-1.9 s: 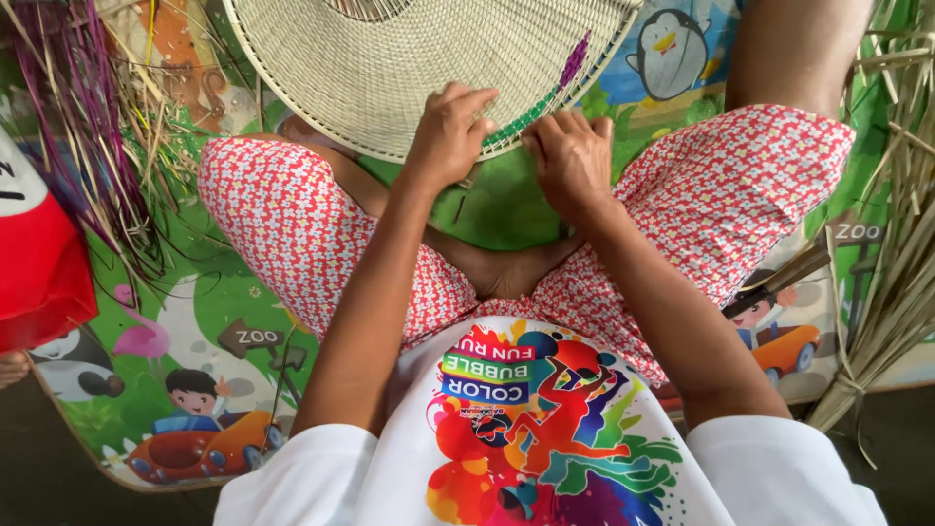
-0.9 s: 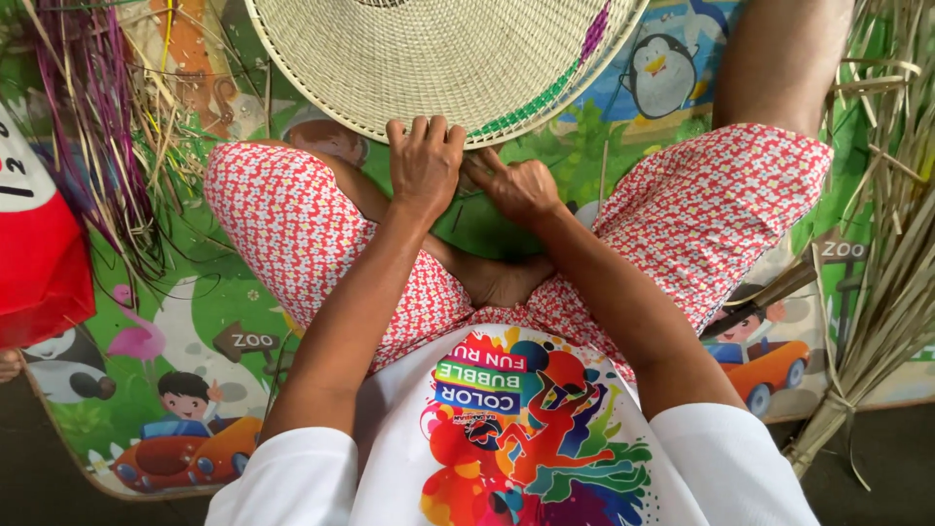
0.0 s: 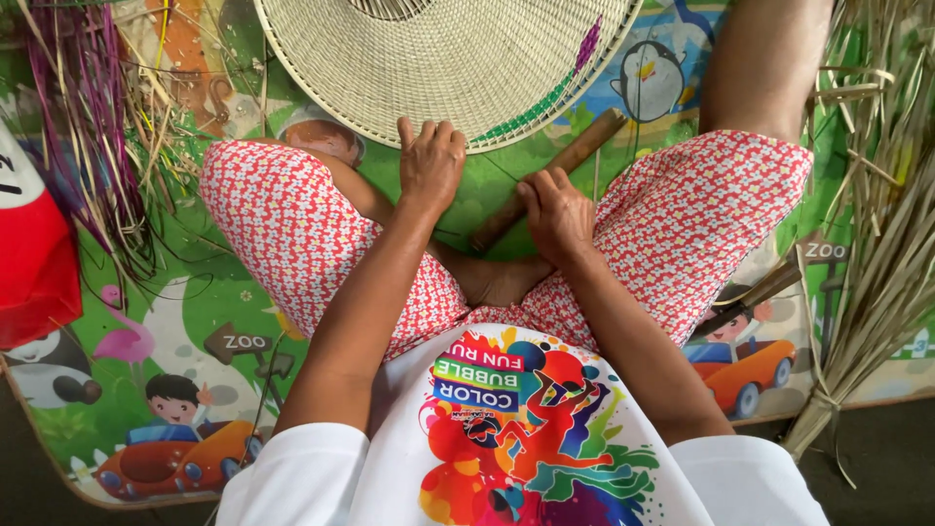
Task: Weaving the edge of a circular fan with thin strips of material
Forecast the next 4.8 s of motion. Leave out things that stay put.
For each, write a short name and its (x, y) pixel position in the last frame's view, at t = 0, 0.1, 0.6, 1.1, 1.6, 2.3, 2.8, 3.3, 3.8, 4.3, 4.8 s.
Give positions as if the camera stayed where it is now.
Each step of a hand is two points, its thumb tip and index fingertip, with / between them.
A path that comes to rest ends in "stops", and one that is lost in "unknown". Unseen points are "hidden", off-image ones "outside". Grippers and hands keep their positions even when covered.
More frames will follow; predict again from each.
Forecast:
thin green strip: (498, 167) (504, 162) (336, 76) (463, 137) (282, 114) (304, 128) (286, 127) (296, 138) (297, 140) (313, 146) (327, 152)
thin weaving needle: (596, 175) (599, 175) (584, 163) (571, 152) (558, 142) (620, 139) (543, 137) (500, 130) stops
left hand: (456, 146)/(454, 148) (486, 173)/(474, 161) (146, 23)/(148, 58) (408, 134)/(428, 105) (446, 169)/(447, 162) (433, 158)/(432, 154) (437, 180)/(439, 180) (434, 181)/(439, 181) (435, 183)/(441, 181) (430, 147)/(429, 153) (432, 141)/(425, 146)
right hand: (517, 186)/(525, 188) (521, 180)/(525, 180) (584, 124)/(583, 133) (481, 163)/(502, 172) (556, 147)/(568, 152) (611, 145)/(614, 147) (601, 114)/(582, 111) (544, 107)/(545, 102) (538, 105)/(536, 100) (537, 109)/(548, 108) (539, 111)/(546, 109)

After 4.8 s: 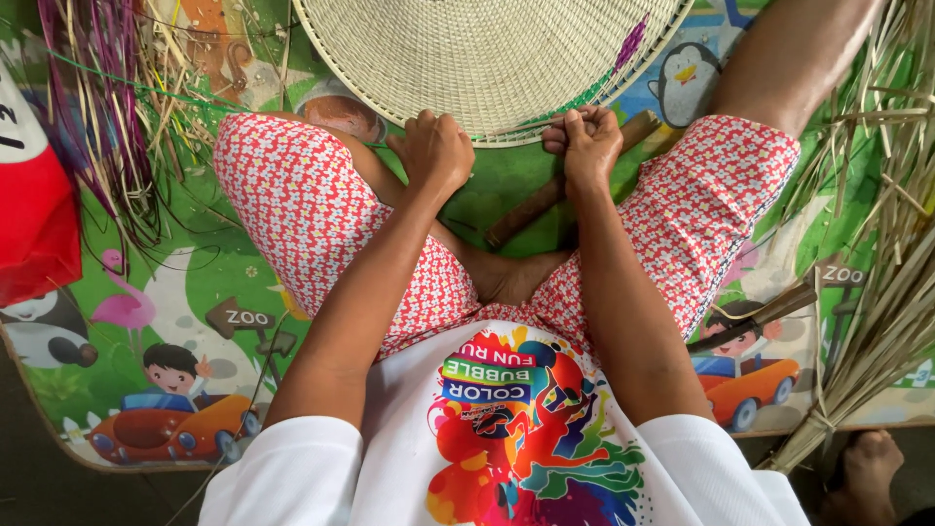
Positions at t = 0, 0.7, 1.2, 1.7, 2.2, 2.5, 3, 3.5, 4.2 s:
thin green strip: (351, 134) (364, 143) (364, 146) (373, 148) (394, 145) stops
thin weaving needle: (529, 129) (543, 139) (553, 129) (564, 119) (577, 106) (573, 107) (565, 107) (548, 112) (538, 122)
left hand: (460, 132)/(452, 136) (465, 135)/(460, 138) (454, 135)/(453, 138) (470, 141)/(471, 141) (496, 138)/(500, 114) (502, 127)/(504, 116) (477, 132)/(473, 137) (478, 133)/(474, 137) (468, 133)/(468, 141)
right hand: (573, 109)/(580, 108) (593, 113)/(600, 111) (580, 113)/(571, 109) (516, 133)/(520, 134) (561, 106)/(571, 124) (587, 70)/(564, 73) (583, 88)/(581, 93) (572, 87)/(570, 91) (572, 96)/(588, 97)

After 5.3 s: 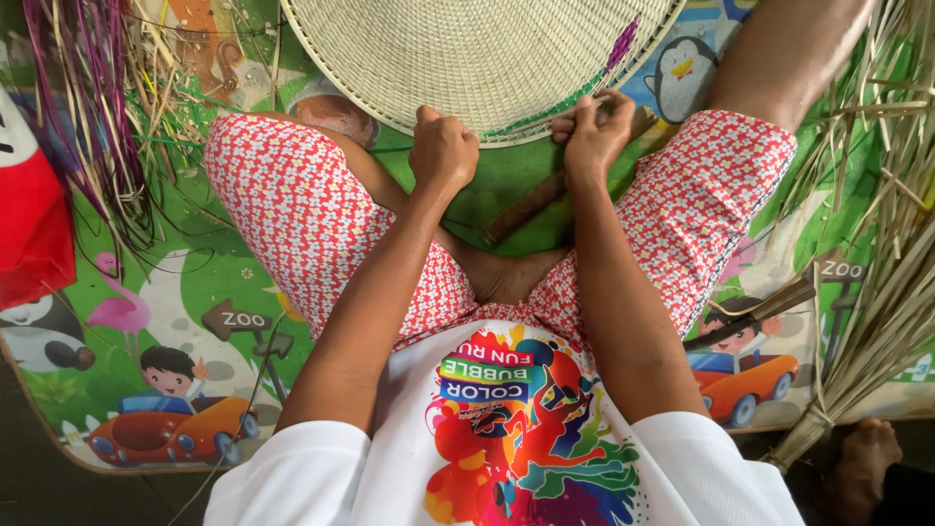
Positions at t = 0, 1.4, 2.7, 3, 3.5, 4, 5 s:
thin weaving needle: (538, 120) (571, 110) (532, 111) (531, 112) (532, 115) (535, 118) (573, 112)
left hand: (466, 134)/(464, 137) (515, 123)/(524, 105) (480, 135)/(480, 138) (485, 134)/(481, 141) (488, 134)/(480, 141) (479, 140)/(475, 149) (487, 127)/(484, 138)
right hand: (588, 98)/(600, 93) (543, 101)/(551, 113) (555, 80)/(571, 85) (556, 80)/(570, 86) (548, 85)/(565, 90) (553, 86)/(567, 92) (582, 93)/(584, 98)

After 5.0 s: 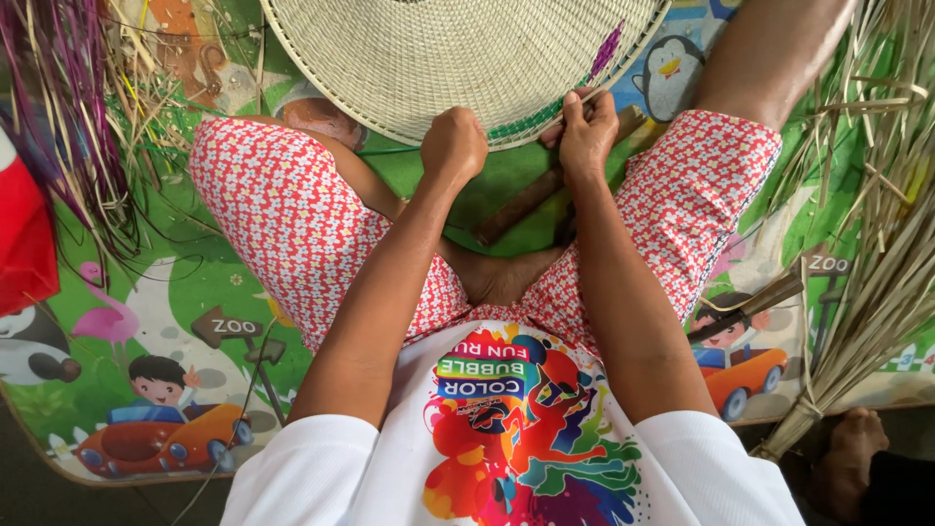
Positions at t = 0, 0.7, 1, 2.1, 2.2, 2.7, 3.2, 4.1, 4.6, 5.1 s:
thin green strip: (392, 150) (394, 151) (399, 149) (491, 136) (499, 129) (503, 133) (540, 114) (567, 101) (592, 88) (601, 93)
thin weaving needle: (562, 113) (536, 94) (525, 92) hidden hidden hidden hidden hidden hidden hidden
left hand: (476, 129)/(474, 139) (478, 131)/(477, 130) (482, 178)/(471, 137) (477, 199)/(470, 159) stops
right hand: (571, 93)/(573, 99) (524, 112)/(526, 121) (520, 112)/(534, 123) (576, 88)/(576, 92) (547, 94)/(548, 101) (530, 113)/(541, 117) (562, 100)/(566, 102) (538, 110)/(547, 117) (545, 105)/(552, 114) (555, 106)/(560, 112)

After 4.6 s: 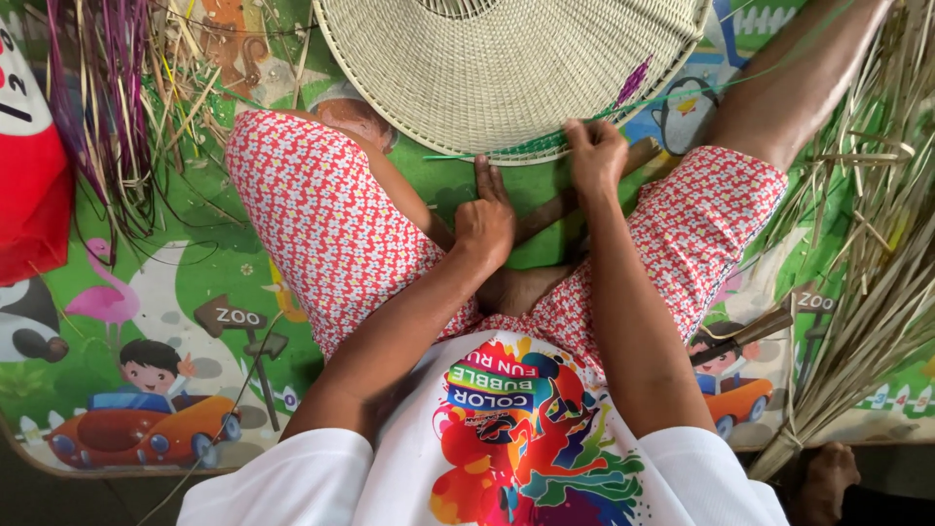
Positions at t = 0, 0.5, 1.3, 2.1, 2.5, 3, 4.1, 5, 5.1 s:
round woven palm fan: (507, 72) (506, 72) (506, 70) (504, 72) (503, 72) (504, 73) (503, 74) (487, 61) (478, 60)
brown wooden stick: (564, 205) (564, 205) (564, 205) (564, 205) (564, 205) (564, 205) (564, 205) (554, 182) (557, 182)
thin weaving needle: hidden hidden (589, 115) (584, 115) (584, 115) (586, 117) (586, 117) (636, 120) (630, 115)
left hand: (490, 212)/(492, 171) (490, 211)/(491, 171) (492, 211)/(491, 172) (491, 214)/(481, 180) (490, 215)/(483, 180) (489, 217)/(481, 181) (489, 215)/(482, 181) (516, 212)/(492, 188) (516, 206)/(515, 186)
right hand: (568, 124)/(573, 134) (576, 126)/(580, 133) (565, 129)/(570, 140) (564, 132)/(567, 138) (567, 132)/(569, 136) (569, 132)/(571, 136) (572, 131)/(573, 133) (597, 120)/(589, 136) (593, 119)/(589, 131)

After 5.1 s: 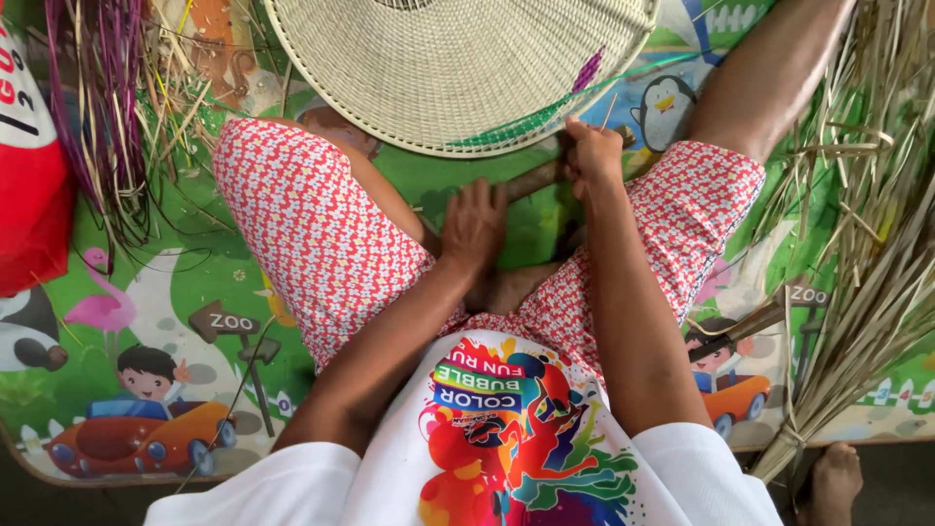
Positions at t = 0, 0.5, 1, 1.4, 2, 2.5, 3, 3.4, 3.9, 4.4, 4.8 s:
round woven palm fan: (460, 66) (476, 70) (466, 77) (463, 80) (460, 76) (456, 75) (464, 74) (461, 69) (464, 68) (504, 69) (504, 69)
brown wooden stick: (536, 178) (474, 175) hidden hidden hidden hidden hidden (564, 179) (537, 263) stops
thin green strip: (592, 92) (592, 92) (592, 92) (598, 103) (635, 89) (656, 103) (675, 115) (688, 109) (677, 112) (549, 152) (388, 63)
thin weaving needle: (609, 113) (634, 119) (611, 121) (604, 125) hidden hidden hidden hidden hidden hidden hidden
left hand: (501, 205)/(499, 186) (504, 225)/(487, 176) (485, 206)/(481, 174) (474, 154)/(471, 157) (473, 148)/(478, 153) (470, 143)/(464, 146) (473, 189)/(467, 183) (493, 238)/(492, 234) (459, 160)/(457, 163) (555, 158)/(551, 164) outside
right hand: (573, 118)/(570, 130) (591, 113)/(596, 117) (564, 132)/(580, 140) (561, 134)/(573, 143) (557, 117)/(557, 100) (541, 194)/(547, 198) (667, 147)/(652, 168) (677, 149)/(658, 169) (661, 148)/(648, 166) (551, 164)/(554, 172) (591, 142)/(625, 174)

